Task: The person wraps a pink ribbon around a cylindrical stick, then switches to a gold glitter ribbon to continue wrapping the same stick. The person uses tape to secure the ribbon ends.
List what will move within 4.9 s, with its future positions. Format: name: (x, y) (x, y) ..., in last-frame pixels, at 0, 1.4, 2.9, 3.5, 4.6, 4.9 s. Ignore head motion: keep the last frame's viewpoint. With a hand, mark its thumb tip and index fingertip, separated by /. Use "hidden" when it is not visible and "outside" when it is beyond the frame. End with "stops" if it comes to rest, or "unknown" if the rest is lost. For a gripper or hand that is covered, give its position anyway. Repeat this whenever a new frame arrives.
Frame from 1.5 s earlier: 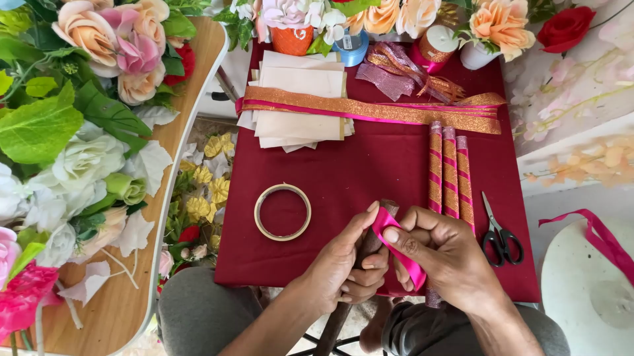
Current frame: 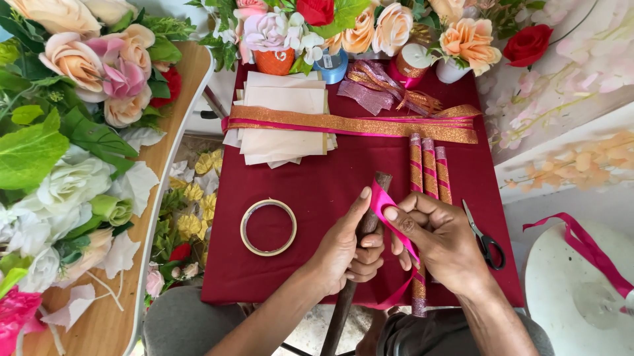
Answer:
dark brown cylindrical stick: (357, 262) (371, 255) (372, 256) (381, 263) (382, 270) (371, 264)
pink satin ribbon: (396, 229) (403, 230) (406, 233) (416, 250) (417, 246) (402, 220)
left hand: (366, 188)/(362, 244) (380, 197)/(375, 252) (381, 192)/(376, 249) (393, 206)/(381, 258) (399, 207)/(389, 262) (387, 198)/(380, 251)
right hand: (389, 215)/(392, 230) (395, 217)/(384, 213) (399, 220)/(399, 231) (410, 238)/(416, 250) (410, 232)/(399, 230) (404, 233)/(404, 245)

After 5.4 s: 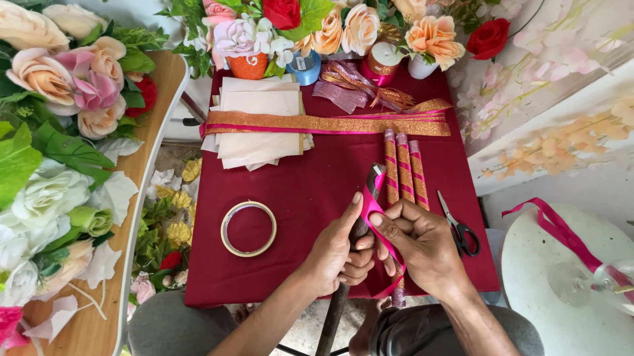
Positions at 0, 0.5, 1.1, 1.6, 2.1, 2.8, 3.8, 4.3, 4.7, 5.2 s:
dark brown cylindrical stick: (350, 257) (351, 255) (363, 256) (357, 249) (358, 245) (358, 245) (371, 241) (363, 238) stops
pink satin ribbon: (371, 210) (372, 211) (386, 206) (378, 205) (376, 207) (377, 210) (387, 204) (379, 204) (378, 205) (378, 211)
left hand: (358, 193)/(357, 248) (356, 194)/(357, 249) (376, 205)/(381, 260) (366, 198)/(355, 248) (362, 196)/(358, 248) (363, 197)/(357, 251) (378, 205)/(363, 256) (366, 194)/(357, 247) (364, 196)/(357, 249) (364, 201)/(354, 255)
right hand: (375, 222)/(379, 238) (374, 223)/(383, 237) (385, 222)/(377, 222) (382, 221)/(380, 232) (379, 221)/(384, 236) (381, 224)/(387, 238) (388, 221)/(378, 220) (384, 218)/(391, 236) (383, 218)/(391, 238) (380, 226)/(381, 220)

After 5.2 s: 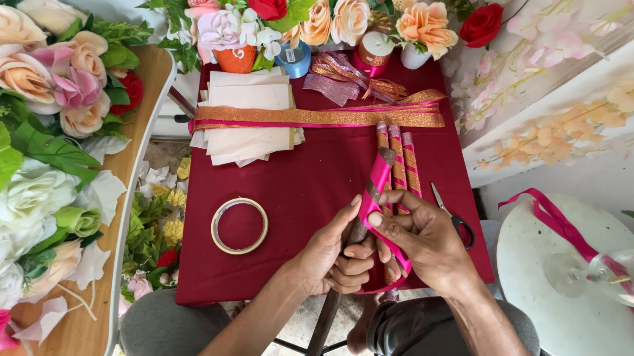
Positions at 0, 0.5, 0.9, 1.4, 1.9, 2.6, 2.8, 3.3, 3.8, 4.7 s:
dark brown cylindrical stick: (355, 235) (364, 233) (357, 227) (356, 228) (356, 232) (357, 223) (355, 220) (357, 224) (358, 229) (361, 217)
left hand: (354, 196)/(345, 251) (368, 200)/(359, 254) (355, 191)/(351, 244) (355, 193)/(353, 246) (356, 195)/(353, 254) (352, 189)/(350, 242) (351, 187)/(348, 242) (352, 189)/(348, 245) (355, 196)/(342, 252) (359, 191)/(349, 244)
right hand: (371, 221)/(372, 215) (380, 213)/(374, 214) (376, 215)/(382, 229) (373, 216)/(378, 233) (372, 220)/(369, 203) (377, 217)/(372, 223) (375, 215)/(378, 232) (374, 216)/(381, 232) (374, 225)/(362, 226) (377, 214)/(385, 230)

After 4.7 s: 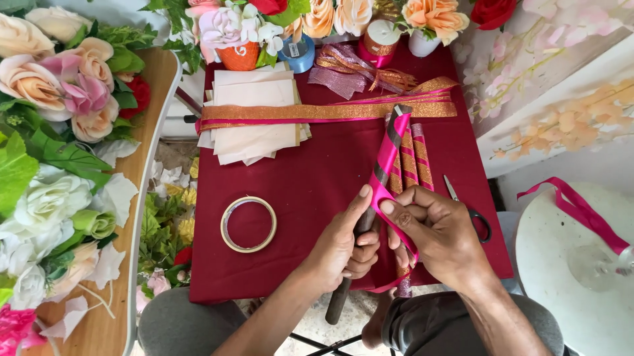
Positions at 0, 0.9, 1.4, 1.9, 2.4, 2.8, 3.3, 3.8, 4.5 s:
dark brown cylindrical stick: (369, 214) (372, 221) (379, 208) (365, 207) (368, 213) (371, 217) (380, 202) (372, 202) (376, 205)
left hand: (365, 187)/(357, 241) (368, 193)/(354, 250) (371, 192)/(369, 248) (356, 181)/(355, 237) (360, 185)/(355, 243) (365, 189)/(371, 256) (373, 192)/(366, 244) (362, 183)/(365, 237) (362, 189)/(357, 247)
right hand: (385, 209)/(393, 226) (385, 219)/(377, 215) (386, 209)/(380, 207) (383, 209)/(389, 227) (381, 215)/(387, 231) (382, 217)/(372, 219) (386, 208)/(379, 208) (384, 205)/(382, 219) (383, 216)/(379, 202)

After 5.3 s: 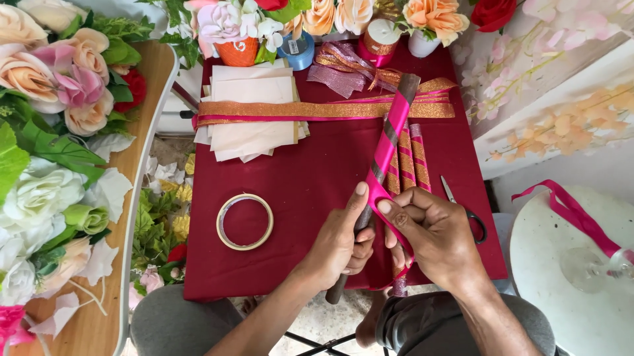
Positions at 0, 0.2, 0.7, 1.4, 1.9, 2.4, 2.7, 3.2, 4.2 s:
dark brown cylindrical stick: (373, 190) (375, 191) (378, 194) (389, 185) (376, 181) (382, 187) (393, 179) (379, 175) (385, 183)
left hand: (362, 184)/(353, 238) (362, 182)/(361, 238) (361, 186)/(359, 243) (375, 194)/(375, 245) (361, 181)/(360, 237) (363, 190)/(353, 243) (375, 190)/(377, 243) (365, 185)/(363, 238) (364, 187)/(359, 246)
right hand: (383, 209)/(387, 227) (383, 205)/(383, 220) (384, 210)/(383, 225) (389, 205)/(383, 204) (381, 206)/(380, 218) (382, 213)/(377, 205) (393, 204)/(384, 204) (385, 205)/(382, 216) (383, 211)/(373, 215)

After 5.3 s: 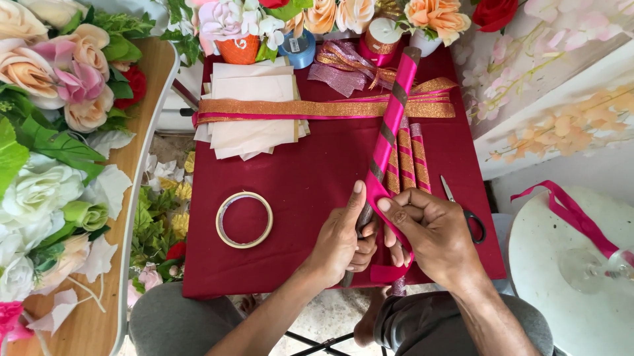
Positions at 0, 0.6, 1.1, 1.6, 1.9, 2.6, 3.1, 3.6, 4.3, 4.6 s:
dark brown cylindrical stick: (377, 171) (384, 174) (393, 168) (381, 160) (375, 161) (384, 161) (388, 168) (403, 156) (384, 146) (391, 146)
pink satin ribbon: (375, 184) (387, 168) (395, 163) (381, 158) (376, 157) (384, 160) (388, 169) (399, 161) (381, 154) (387, 158)
left hand: (358, 182)/(365, 234) (359, 182)/(362, 242) (374, 190)/(376, 244) (363, 183)/(366, 237) (357, 177)/(360, 233) (357, 181)/(360, 239) (364, 191)/(351, 247) (381, 191)/(381, 244) (360, 179)/(360, 234) (360, 180)/(361, 237)
right hand: (383, 203)/(380, 219) (384, 210)/(379, 198) (387, 205)/(378, 207) (383, 203)/(380, 209) (382, 202)/(379, 214) (382, 209)/(382, 224) (382, 223)/(364, 215) (389, 203)/(380, 202) (384, 204)/(382, 219) (383, 206)/(382, 222)

